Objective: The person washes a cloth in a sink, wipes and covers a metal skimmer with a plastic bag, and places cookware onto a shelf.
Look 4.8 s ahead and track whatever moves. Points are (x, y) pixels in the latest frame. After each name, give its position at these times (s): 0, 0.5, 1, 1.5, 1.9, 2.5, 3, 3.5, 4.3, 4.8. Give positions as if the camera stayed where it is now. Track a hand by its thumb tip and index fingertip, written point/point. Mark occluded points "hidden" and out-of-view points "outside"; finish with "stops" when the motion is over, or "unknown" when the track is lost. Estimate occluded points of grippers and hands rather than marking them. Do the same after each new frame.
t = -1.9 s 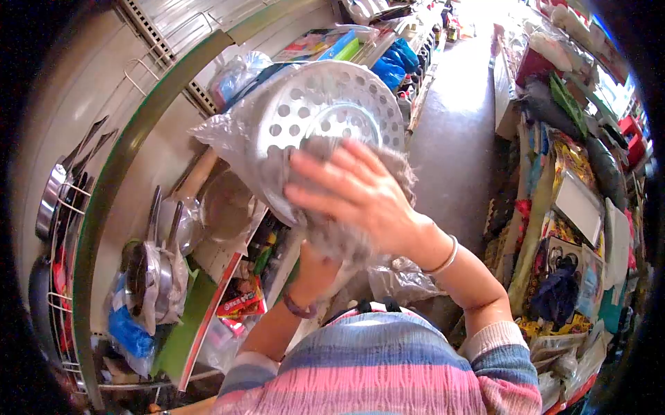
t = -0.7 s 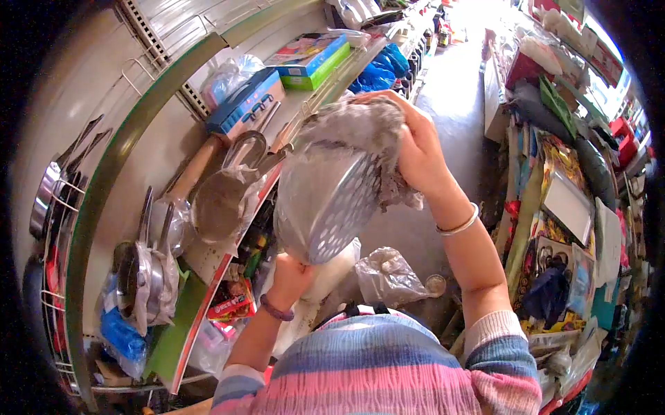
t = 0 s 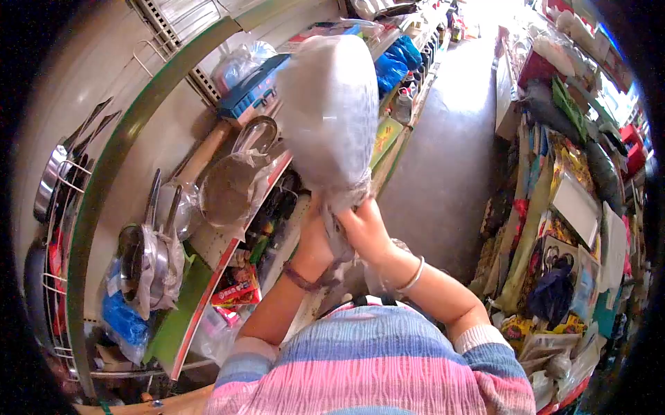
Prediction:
shiny perforated metal skimmer in clear plastic: (330, 114) (391, 82) (399, 111) (372, 86) (414, 88) (468, 68) (453, 74) (473, 98) (448, 100) (462, 103)
gray cleaning cloth: (343, 213) (359, 193) (350, 198) (352, 206) (353, 233) (343, 244) (331, 234) (363, 223) (361, 241) (354, 237)
left hand: (343, 211)/(340, 191) (352, 222)/(337, 196) (321, 195)/(305, 163) (335, 185)/(335, 172) (338, 188)/(347, 170) (321, 208)/(354, 209) (316, 203)/(340, 191) (368, 186)/(359, 182) (359, 193)/(367, 185) (353, 198)/(362, 194)
right hand: (336, 202)/(336, 177) (354, 180)/(347, 163) (336, 211)/(333, 191) (350, 236)/(361, 208) (357, 172)/(343, 167) (408, 120)/(402, 115) (423, 127)/(420, 119) (374, 163)/(368, 151) (396, 152)/(395, 145) (411, 148)/(410, 134)

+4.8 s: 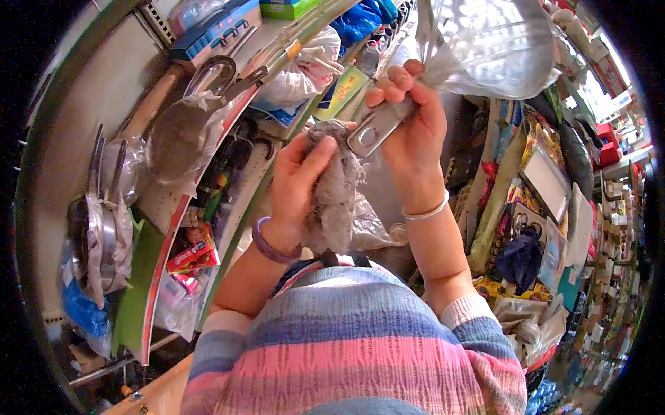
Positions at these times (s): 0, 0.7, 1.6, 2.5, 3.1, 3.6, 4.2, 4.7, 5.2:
shiny perforated metal skimmer in clear plastic: (486, 47) outside hidden hidden hidden hidden hidden hidden (110, 3)
gray cleaning cloth: (335, 187) (325, 187) (232, 238) (180, 249) (177, 257) (193, 261) (210, 253) (202, 252) (212, 245)
left hand: (336, 138)/(346, 134) (335, 168)/(330, 134) (219, 209)/(223, 194) (167, 235)/(170, 224) (165, 241)/(168, 232) (176, 241)/(179, 228) (198, 229)/(205, 218) (191, 223)/(199, 212) (201, 218)/(208, 207)
right hand: (417, 83)/(416, 68) (417, 68)/(419, 73) unknown

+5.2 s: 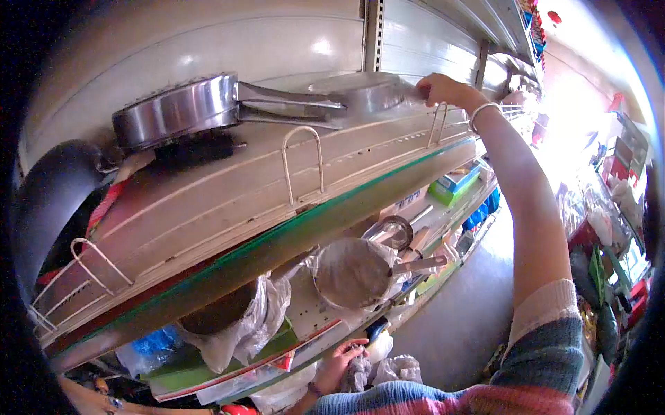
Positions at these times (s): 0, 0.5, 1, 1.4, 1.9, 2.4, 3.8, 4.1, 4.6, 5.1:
shiny perforated metal skimmer in clear plastic: (362, 95) (379, 120) stops
perforated metal skimmer in dusty plastic bag: (351, 273) (351, 273) (351, 273) (351, 273) (351, 273) (351, 273) (409, 281) (441, 291) (437, 283) (465, 294)
gray cleaning cloth: (357, 372) (377, 368) (444, 351) (484, 338) (483, 328) (430, 357) (447, 355) (455, 364) (462, 366) (473, 379)
left hand: (360, 349)/(366, 343) (378, 344)/(386, 339) (437, 349)/(449, 319) (434, 337)/(431, 321) (453, 343)/(457, 329) (413, 334)/(435, 328) (442, 347)/(442, 333) (454, 357)/(454, 342) (464, 360)/(464, 340) (474, 372)/(478, 352)
right hand: (431, 104)/(418, 91) (483, 115)/(473, 103) (459, 354)/(453, 341) (515, 318)/(506, 308) (514, 320)/(509, 292) (472, 306)/(471, 300) (460, 352)/(459, 338) (475, 340)/(478, 330) (501, 346)/(500, 336) (484, 356)/(480, 346)

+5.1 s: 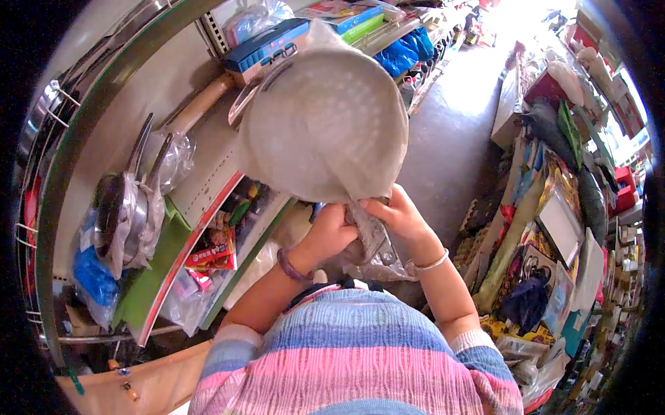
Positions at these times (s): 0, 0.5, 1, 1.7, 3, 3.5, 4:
perforated metal skimmer in dusty plastic bag: (324, 124) (389, 103) (367, 116) (404, 104) (383, 96) (332, 94) (382, 95)
gray cleaning cloth: (366, 237) (339, 240) (340, 128) (392, 113) (405, 194) (397, 202) (451, 244)
left hand: (363, 226)/(365, 196) (331, 227)/(332, 201) (384, 148)/(390, 118) (368, 136)/(379, 121) (417, 193)/(415, 184) (404, 182)/(400, 176) (389, 179)/(386, 179)
right hand: (363, 201)/(357, 188) (401, 180)/(400, 163) (386, 198)/(385, 179) (419, 188)/(418, 174) (403, 191)/(455, 156) (385, 228)/(406, 199) (466, 219)/(468, 195)

